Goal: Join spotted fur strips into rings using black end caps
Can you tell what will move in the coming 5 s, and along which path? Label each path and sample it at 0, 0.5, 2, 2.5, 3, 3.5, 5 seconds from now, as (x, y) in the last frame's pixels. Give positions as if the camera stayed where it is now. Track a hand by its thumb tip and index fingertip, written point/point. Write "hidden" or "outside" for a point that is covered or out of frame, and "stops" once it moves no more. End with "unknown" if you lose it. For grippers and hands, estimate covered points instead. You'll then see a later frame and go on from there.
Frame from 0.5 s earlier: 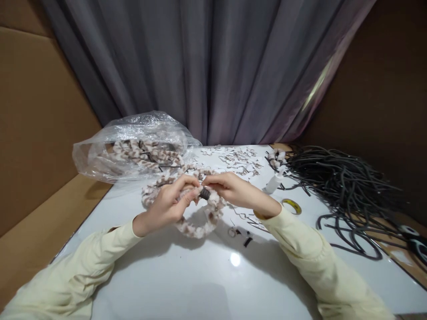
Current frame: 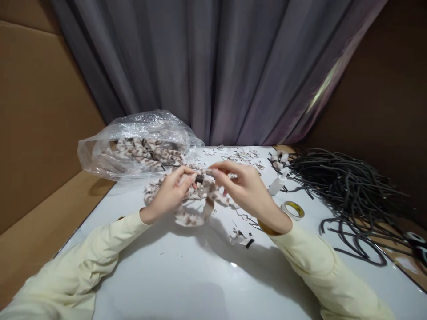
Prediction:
black cord strip: (200, 179) (200, 182) (206, 190) (208, 190) (207, 185) (205, 181) (202, 188)
left hand: (199, 176)/(198, 177) (198, 177)/(197, 178) (195, 187)/(204, 185) (189, 193)/(203, 187) (196, 187)/(200, 182) (195, 185)/(202, 177) (194, 185)/(200, 184)
right hand: (215, 173)/(209, 174) (193, 190)/(196, 205) (217, 190)/(193, 186) (202, 198)/(190, 188) (205, 188)/(202, 185) (217, 182)/(209, 186) (207, 187)/(198, 189)

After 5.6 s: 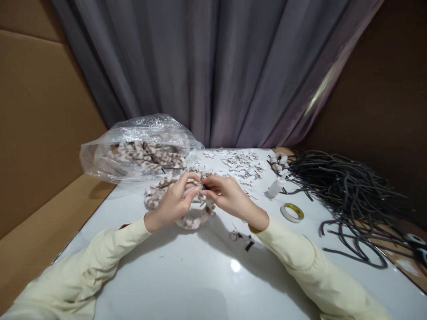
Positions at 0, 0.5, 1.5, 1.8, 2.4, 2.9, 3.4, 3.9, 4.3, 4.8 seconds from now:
spotted fur ring: (193, 208) (199, 234) (199, 230) (199, 231) (199, 232) (195, 233) stops
black cord strip: (203, 189) (216, 214) (215, 211) (215, 214) (214, 214) (211, 215) (209, 218) (214, 215) (219, 205) (240, 198)
left hand: (199, 189)/(199, 184) (208, 211)/(209, 207) (206, 208)/(208, 205) (206, 210)/(208, 207) (204, 211)/(209, 206) (194, 215)/(203, 208) (193, 218)/(201, 210) (192, 218)/(199, 208) (192, 217)/(204, 206) (203, 210)/(207, 209)
right hand: (202, 193)/(198, 187) (217, 220)/(216, 192) (219, 216)/(216, 212) (217, 218)/(214, 214) (214, 222)/(213, 217) (218, 222)/(212, 222) (213, 222)/(208, 223) (214, 224)/(219, 227) (232, 199)/(235, 206) (244, 186)/(231, 184)

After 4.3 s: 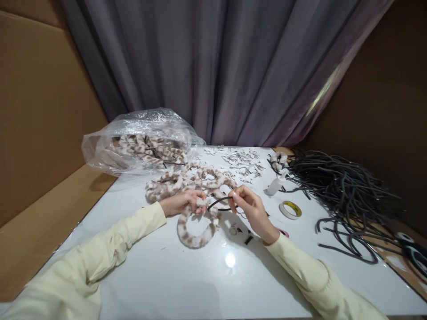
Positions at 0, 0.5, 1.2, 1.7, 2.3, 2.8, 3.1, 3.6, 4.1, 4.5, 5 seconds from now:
spotted fur ring: (197, 225) (195, 225) (194, 226) (195, 228) (193, 226) (204, 198) (209, 209) (213, 211) (210, 218) (206, 213) (203, 216)
black cord strip: (222, 199) (242, 193) (240, 208) (246, 217) (241, 229) (222, 195) (221, 189) (217, 190) (224, 193) (248, 214) (248, 212)
left hand: (194, 211)/(205, 200) (205, 204)/(208, 203) (209, 205)/(212, 203) (210, 202)/(208, 206) (211, 198)/(213, 209) (220, 183)/(221, 189) (219, 182)/(220, 189) (212, 184)/(214, 192) (222, 201)/(217, 200) (225, 195)/(217, 204) (224, 186)/(216, 201)
right hand: (234, 193)/(237, 200) (247, 181)/(233, 180) (233, 196)/(228, 199) (235, 196)/(233, 200) (229, 203)/(223, 198) (228, 193)/(223, 198) (228, 182)/(222, 189) (222, 185)/(218, 191) (222, 192)/(219, 199) (228, 187)/(221, 194) (229, 188)/(222, 196)

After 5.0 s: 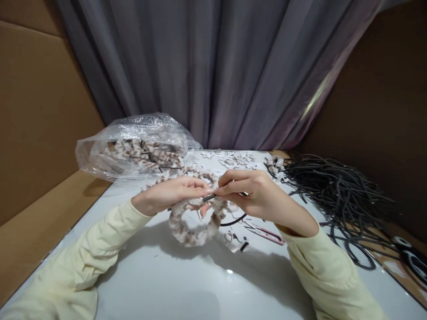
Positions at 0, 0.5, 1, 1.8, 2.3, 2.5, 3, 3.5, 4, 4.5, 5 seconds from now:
spotted fur ring: (195, 222) (203, 224) (202, 219) (201, 220) (207, 201) (212, 200) (218, 203) (206, 208) (210, 190) (211, 190) (216, 200)
black cord strip: (240, 218) (240, 216) (241, 214) (247, 217) (232, 195) (227, 194) (219, 194) (212, 210) (216, 207) (213, 190) (224, 200)
left hand: (216, 192)/(208, 206) (211, 192)/(213, 199) (218, 198)/(213, 199) (218, 188)/(210, 197) (218, 199)/(208, 200) (214, 204)/(213, 209) (215, 204)/(221, 203) (206, 187)/(204, 183) (215, 183)/(215, 182) (208, 185)/(207, 185) (215, 202)/(217, 203)
right hand: (221, 193)/(215, 201) (222, 195)/(218, 206) (225, 194)/(220, 206) (226, 191)/(223, 203) (237, 188)/(226, 193) (241, 185)/(229, 194) (218, 179)/(208, 178) (218, 188)/(218, 199) (213, 187)/(216, 199) (210, 196)/(223, 209) (237, 188)/(233, 195)

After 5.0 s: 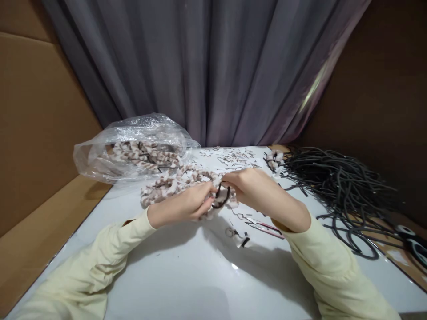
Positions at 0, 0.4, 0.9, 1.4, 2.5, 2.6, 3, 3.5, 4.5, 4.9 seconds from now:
spotted fur ring: (215, 197) (219, 200) (210, 204) (204, 191) (211, 222) (213, 218) (212, 210) (204, 193) (204, 198) (204, 197)
black cord strip: (223, 197) (222, 194) (211, 179) (207, 174) (221, 195) (223, 196) (219, 185) (209, 176) (211, 180) (210, 176)
left hand: (214, 199)/(216, 201) (216, 204)/(226, 193) (210, 178)/(212, 180) (206, 173)/(207, 175) (215, 198)/(220, 196) (217, 199)/(221, 197) (215, 186)/(218, 184) (209, 174)/(205, 178) (210, 185)/(214, 182) (209, 181)/(205, 178)
right hand: (236, 185)/(232, 192) (227, 183)/(222, 190) (220, 179)/(217, 187) (206, 185)/(210, 195) (234, 184)/(226, 194) (231, 185)/(225, 195) (227, 171)/(224, 174) (209, 186)/(209, 192) (224, 184)/(219, 188) (224, 178)/(219, 183)

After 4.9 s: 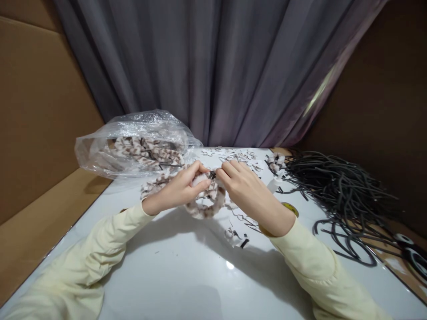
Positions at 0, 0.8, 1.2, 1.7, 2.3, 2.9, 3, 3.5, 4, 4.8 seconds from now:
black cord strip: (212, 175) (212, 178) (214, 191) (215, 184) (208, 177) (212, 183) (213, 183) (213, 179) (214, 181) (213, 177)
left hand: (211, 180)/(207, 177) (201, 181)/(209, 180) (198, 191)/(212, 193) (211, 184)/(212, 184) (208, 177)/(205, 181) (208, 177)/(207, 180) (208, 178)/(208, 182) (210, 180)/(210, 185) (212, 179)/(211, 184) (209, 175)/(211, 174)
right hand: (226, 178)/(221, 183) (228, 180)/(223, 188) (228, 180)/(221, 191) (214, 178)/(213, 186) (208, 186)/(213, 195) (214, 185)/(219, 197) (214, 185)/(219, 197) (224, 184)/(221, 187) (227, 176)/(220, 182) (228, 170)/(216, 166)

